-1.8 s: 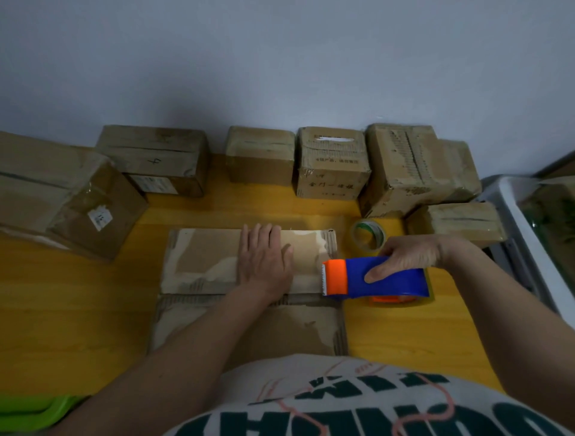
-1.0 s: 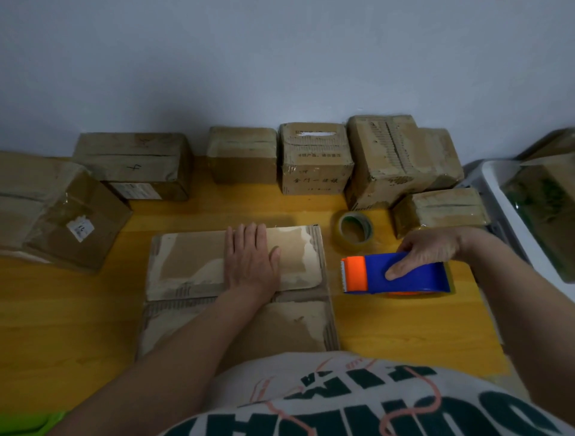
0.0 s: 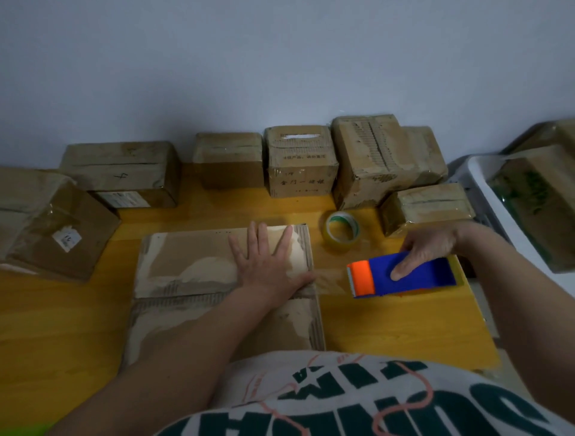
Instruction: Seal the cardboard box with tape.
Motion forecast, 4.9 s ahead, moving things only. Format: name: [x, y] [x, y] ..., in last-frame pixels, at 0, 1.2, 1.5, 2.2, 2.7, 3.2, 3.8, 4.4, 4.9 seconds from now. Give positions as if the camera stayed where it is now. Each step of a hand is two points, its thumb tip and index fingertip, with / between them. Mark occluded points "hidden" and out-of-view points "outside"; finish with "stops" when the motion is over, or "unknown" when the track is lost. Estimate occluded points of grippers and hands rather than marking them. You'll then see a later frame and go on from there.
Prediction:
cardboard box with peeled pale patches: [225, 295] [227, 295] [226, 294] [223, 298] [224, 298] [218, 298] [211, 300] stops
blue and orange tape dispenser: [402, 274] [377, 285] [366, 286] [352, 304] stops
left hand: [318, 270]/[288, 222] [320, 294]/[287, 222] [319, 297]/[287, 225] [305, 336]/[274, 282] [302, 339]/[277, 269] [192, 339]/[167, 278] [170, 321]/[136, 281] [124, 316]/[144, 299] [94, 302]/[148, 297]
right hand: [392, 282]/[400, 276] [368, 285]/[387, 286] [353, 288]/[374, 295] [299, 286]/[316, 253] [299, 285]/[299, 284] [255, 310]/[298, 276] [223, 315]/[267, 280] [109, 338]/[130, 290] [111, 343]/[129, 305]

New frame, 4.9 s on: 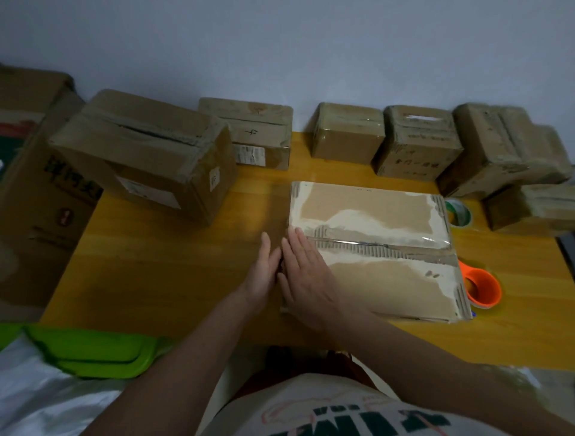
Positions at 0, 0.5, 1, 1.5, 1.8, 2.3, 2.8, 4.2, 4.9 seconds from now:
cardboard box with peeled pale patches: [370, 248] [380, 250] [378, 251] [365, 243] [338, 250] [337, 224] [352, 217] [378, 199] [377, 206]
blue and orange tape dispenser: [479, 286] [479, 286] [479, 286] [479, 286] [479, 286] [479, 286] [479, 286] [462, 275] [521, 280]
left hand: [269, 232]/[293, 241] [314, 252]/[294, 218] [337, 262]/[314, 221] [326, 244]/[311, 201] [401, 292]/[367, 231] [355, 318]/[390, 285] [342, 287]/[364, 265] [427, 260]/[434, 233] [481, 244]/[499, 249]
right hand: [280, 271]/[285, 244] [343, 263]/[361, 235] [390, 265]/[407, 237] [422, 261]/[439, 254] [431, 281]/[434, 269] [417, 249]/[423, 263] [394, 266]/[406, 283] [455, 290]/[468, 290] [547, 304]/[526, 293]

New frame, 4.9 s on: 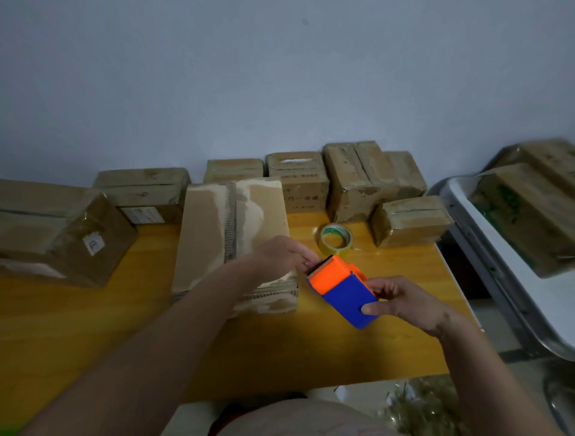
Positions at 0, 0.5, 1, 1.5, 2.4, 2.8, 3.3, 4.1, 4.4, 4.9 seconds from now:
blue and orange tape dispenser: [344, 290] [325, 307] [287, 309] [280, 319] [226, 302] [226, 303] [231, 301] [266, 297] [303, 291] [304, 289]
left hand: [298, 263]/[316, 266] [290, 266]/[290, 269] [256, 278]/[258, 280] [190, 297]/[193, 301] [157, 296]/[163, 300] [162, 295]/[170, 298] [199, 323]/[182, 287] [218, 322]/[213, 282] [217, 328]/[216, 290] [251, 320]/[251, 281]
right hand: [359, 309]/[353, 302] [334, 304]/[326, 300] [298, 309]/[304, 302] [290, 321]/[299, 313] [221, 290]/[256, 284] [221, 291]/[254, 284] [220, 291]/[254, 281] [249, 294]/[283, 281] [285, 291]/[313, 279] [286, 290]/[312, 279]

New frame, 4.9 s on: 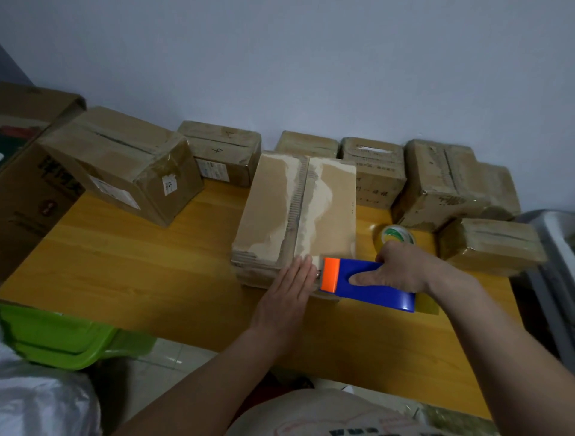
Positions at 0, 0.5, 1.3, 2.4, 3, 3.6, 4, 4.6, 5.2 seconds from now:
cardboard box with peeled pale patches: [297, 218] [300, 219] [300, 219] [300, 219] [303, 214] [289, 223] [250, 233] [250, 232] [242, 225]
blue and orange tape dispenser: [373, 283] [412, 294] [432, 305] [434, 308] [397, 320] stops
left hand: [299, 297]/[311, 259] [296, 301]/[311, 261] [321, 316]/[341, 271] [329, 316]/[351, 264] [286, 267]/[288, 231] [265, 326]/[262, 260] [256, 326]/[290, 267] [287, 318]/[304, 249] [279, 294]/[286, 231]
right hand: [347, 279]/[375, 275] [392, 290]/[416, 289] [423, 307]/[438, 304] [426, 301]/[450, 309] [393, 290]/[387, 291] [356, 269]/[344, 267] [347, 224]/[332, 233] [327, 222]/[348, 217] [334, 219]/[341, 221]

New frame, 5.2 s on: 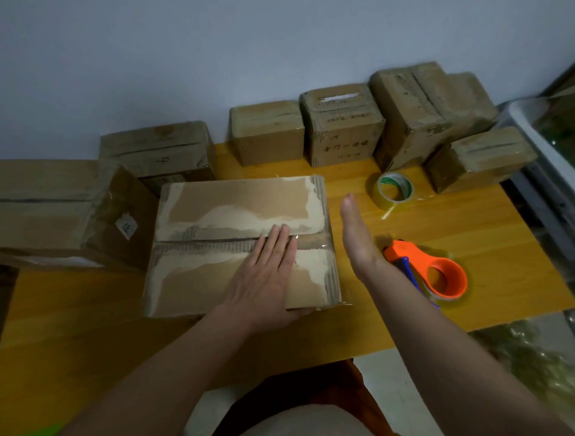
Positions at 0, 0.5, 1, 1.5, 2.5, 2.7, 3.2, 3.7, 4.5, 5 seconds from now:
cardboard box with peeled pale patches: [243, 245] [240, 245] [237, 247] [232, 245] [237, 246] [237, 247] [239, 246] [253, 241] [268, 254] [274, 244]
left hand: [319, 305]/[294, 232] [320, 293]/[291, 223] [322, 287]/[287, 220] [316, 281]/[282, 217] [304, 282]/[284, 220] [304, 283]/[285, 221] [317, 282]/[309, 221] [239, 212]/[212, 179] [270, 305]/[241, 268] [273, 364]/[289, 300]
right hand: [341, 199]/[343, 195] [337, 218]/[321, 219] [351, 234]/[320, 234] [356, 251]/[332, 256] [278, 159]/[278, 172] [282, 163]/[283, 169] [321, 229]/[319, 227] [325, 259]/[348, 258] [314, 238]/[310, 210] [352, 258]/[348, 256]

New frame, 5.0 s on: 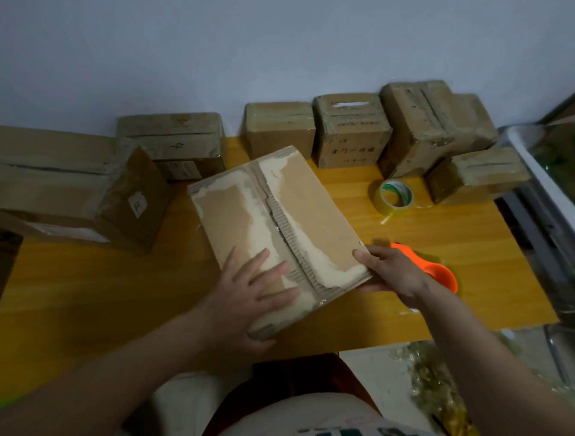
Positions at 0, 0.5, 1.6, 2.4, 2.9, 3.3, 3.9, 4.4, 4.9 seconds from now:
cardboard box with peeled pale patches: [279, 234] [285, 223] [281, 233] stops
blue and orange tape dispenser: [429, 272] [429, 272] [427, 247] [442, 232] [445, 219] [447, 213] [408, 190] [411, 190] [425, 247]
left hand: [270, 345]/[290, 288] [291, 319]/[330, 265] [388, 275]/[354, 208] [397, 191]/[395, 195] [380, 177]/[380, 180] [347, 147]/[350, 149] [333, 155]/[332, 160] [329, 171]/[339, 153] [333, 180]/[341, 151]
right hand: [353, 253]/[349, 252] [368, 222]/[361, 222] [415, 260]/[429, 264] [427, 241]/[423, 249] [415, 225]/[413, 228] [412, 213]/[407, 226] [386, 185]/[380, 210] [390, 182]/[382, 211] [403, 233]/[403, 261]

